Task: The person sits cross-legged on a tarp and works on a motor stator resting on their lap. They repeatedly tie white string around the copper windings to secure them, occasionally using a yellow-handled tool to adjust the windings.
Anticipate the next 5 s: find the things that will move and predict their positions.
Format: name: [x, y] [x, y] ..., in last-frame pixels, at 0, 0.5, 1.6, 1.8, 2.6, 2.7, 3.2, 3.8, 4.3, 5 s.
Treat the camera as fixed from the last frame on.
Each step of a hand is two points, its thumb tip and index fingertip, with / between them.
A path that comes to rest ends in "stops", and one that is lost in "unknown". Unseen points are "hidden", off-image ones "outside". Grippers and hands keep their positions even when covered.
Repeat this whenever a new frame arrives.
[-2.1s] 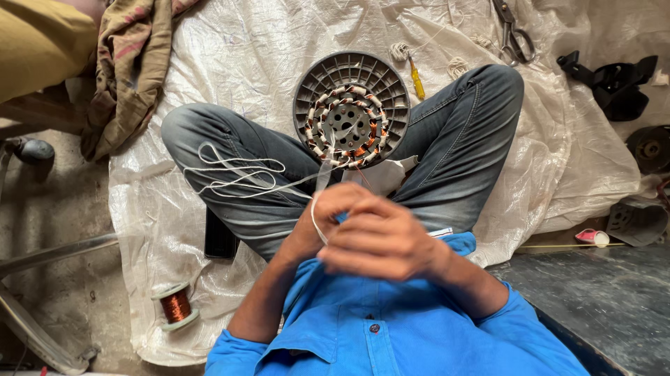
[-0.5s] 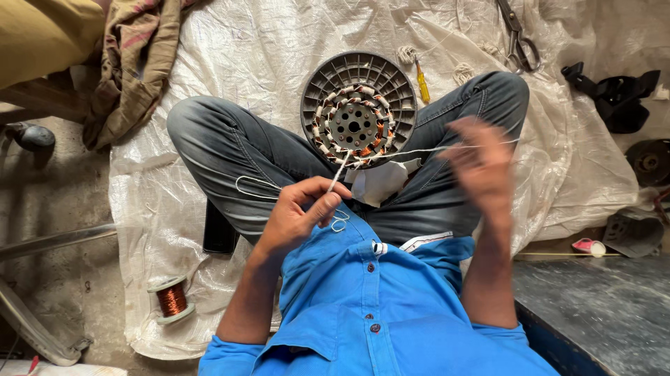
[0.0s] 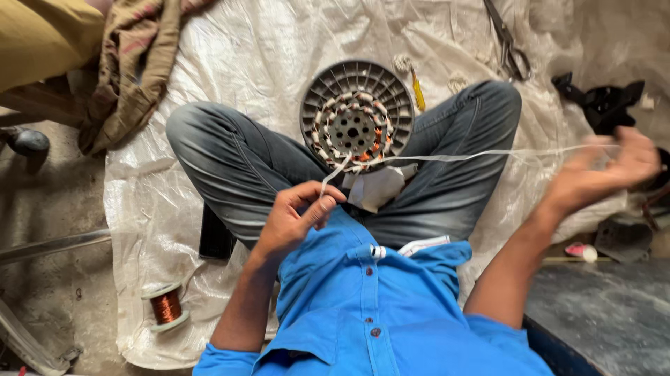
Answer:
white string: [440, 158] [448, 154] [428, 159] [429, 159] [364, 141] [363, 141] [363, 110] [366, 134] [394, 216] [367, 203]
left hand: [334, 201]/[342, 199] [328, 206]/[336, 200] [364, 113]/[360, 104] [351, 121]/[346, 112] [348, 172]/[352, 155] [349, 173]/[352, 154] [350, 170]/[350, 151] [354, 176]/[352, 147] [354, 175]/[351, 149] [354, 168]/[352, 149]
right hand: [598, 134]/[613, 127] [627, 158]/[588, 158] [356, 175]/[361, 169] [362, 174]/[368, 166] [358, 180]/[364, 175] [357, 180]/[362, 175] [357, 133]/[360, 131] [391, 145]/[410, 123] [397, 210]/[404, 197] [374, 242]/[372, 229]

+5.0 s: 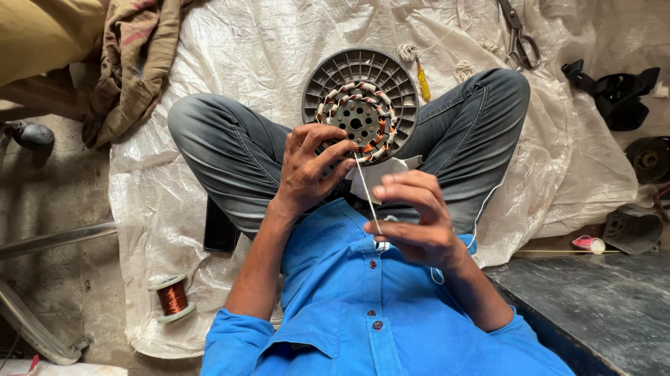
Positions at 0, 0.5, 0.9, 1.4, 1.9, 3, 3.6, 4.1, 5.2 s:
white string: [368, 198] [354, 181] [355, 183] [391, 216] [392, 194] [310, 155] [288, 141] [330, 173] [265, 175]
left hand: [355, 164]/[353, 145] [349, 157]/[352, 151] [350, 156]/[352, 150] [365, 223]/[366, 216] [351, 244]/[346, 236] [289, 185]/[271, 164] [161, 158]/[127, 143] [277, 187]/[281, 182] [379, 270]/[368, 265]
right hand: [375, 237]/[374, 225] [353, 254]/[352, 250] [353, 264]/[348, 257] [471, 222]/[450, 222] [434, 150]/[438, 144] [388, 170]/[392, 161] [435, 140]/[441, 133] [406, 168]/[409, 159] [411, 159]/[405, 149]

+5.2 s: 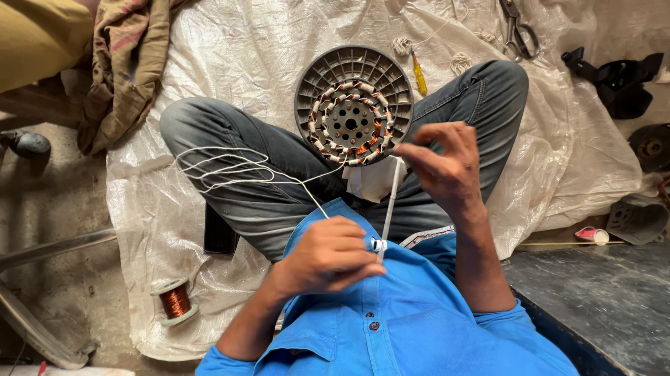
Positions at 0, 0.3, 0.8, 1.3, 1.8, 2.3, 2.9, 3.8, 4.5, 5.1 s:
white string: [262, 175] [258, 174] [241, 166] [238, 167] [235, 167] [233, 167] [232, 168] [237, 177] [421, 150] [428, 142]
left hand: [378, 268]/[367, 263] [397, 255]/[375, 255] [354, 187]/[343, 172] [351, 176]/[345, 169] [343, 170]/[331, 159] [335, 168]/[332, 163] [352, 167]/[346, 151] [371, 207]/[371, 192] [340, 189]/[355, 190] [344, 187]/[350, 185]
right hand: [408, 155]/[402, 145] [438, 136]/[435, 123] [404, 156]/[401, 147] [371, 178]/[375, 166] [379, 132]/[383, 128] [370, 134]/[374, 130] [361, 132]/[363, 127] [354, 232]/[347, 224] [599, 134]/[576, 128] [574, 140]/[563, 134]

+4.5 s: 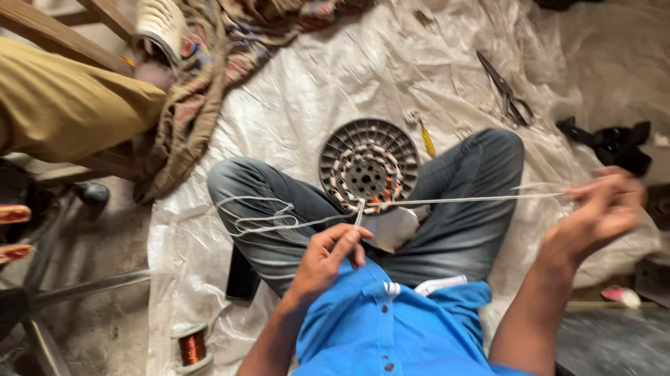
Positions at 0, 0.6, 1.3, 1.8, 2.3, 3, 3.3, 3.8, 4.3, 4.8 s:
white string: [429, 201] [436, 194] [447, 196] [402, 202] [371, 216] [360, 189] [360, 187] [358, 175] [355, 173] [363, 177]
left hand: [356, 236]/[370, 236] [360, 234]/[366, 232] [366, 241]/[370, 237] [368, 250]/[371, 241] [379, 242]/[392, 238] [361, 153]/[363, 152] [346, 173]/[344, 162] [361, 214]/[358, 196] stops
right hand: [593, 184]/[573, 180] [574, 190]/[564, 185] [614, 176]/[613, 175] [487, 218]/[477, 209] [389, 224]/[381, 213] [364, 223]/[368, 218] [370, 220]/[373, 214] [368, 189]/[371, 185] [365, 183]/[369, 176] [398, 203]/[413, 177]

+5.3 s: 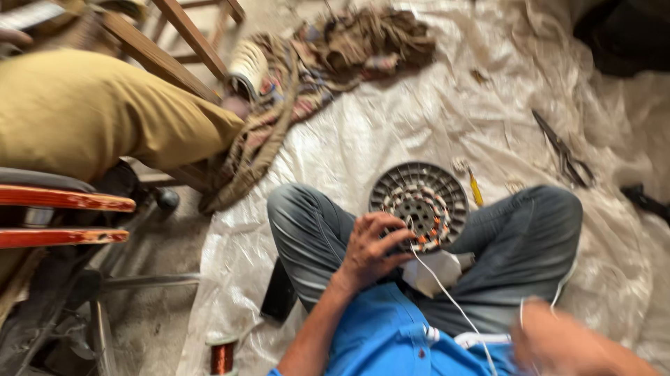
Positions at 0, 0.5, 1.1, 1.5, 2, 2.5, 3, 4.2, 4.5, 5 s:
white string: [450, 298] [505, 249] [431, 263] [498, 254] [507, 253] [500, 252] stops
left hand: [410, 258]/[409, 233] [412, 256]/[411, 231] [412, 255]/[411, 231] [413, 253]/[410, 232] [409, 239]/[408, 232] stops
right hand: [485, 330]/[477, 294] [414, 279]/[422, 269] [455, 301]/[449, 295] [447, 294]/[452, 291] [440, 258]/[456, 245] [425, 275]/[422, 269] [432, 255]/[434, 250] [415, 266]/[414, 261] [418, 263]/[415, 250] [414, 264]/[404, 268]

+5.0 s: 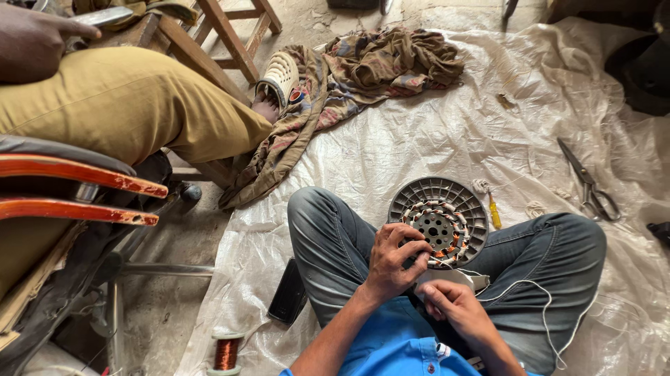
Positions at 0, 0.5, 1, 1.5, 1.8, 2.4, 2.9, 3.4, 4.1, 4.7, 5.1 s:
white string: [518, 282] [521, 278] [519, 282] [522, 284] [526, 289] [530, 284] [524, 284] [529, 287] [530, 292] [475, 301] [516, 291]
left hand: [428, 256]/[428, 250] [427, 257]/[427, 250] [425, 255]/[426, 250] [426, 257]/[427, 250] [426, 263]/[428, 254] [425, 261]/[428, 253] [426, 276]/[424, 253] [428, 275]/[432, 253] [401, 200]/[403, 194] [444, 305]/[440, 299] [437, 312]/[424, 310]
right hand: [431, 287]/[419, 291] [450, 274]/[440, 277] [432, 291]/[422, 292] [438, 281]/[431, 283] [440, 288]/[436, 289] [440, 286]/[454, 278] [436, 296]/[430, 276] [432, 301]/[421, 279] [433, 302]/[424, 283] [513, 309]/[508, 299] [617, 270]/[615, 260]

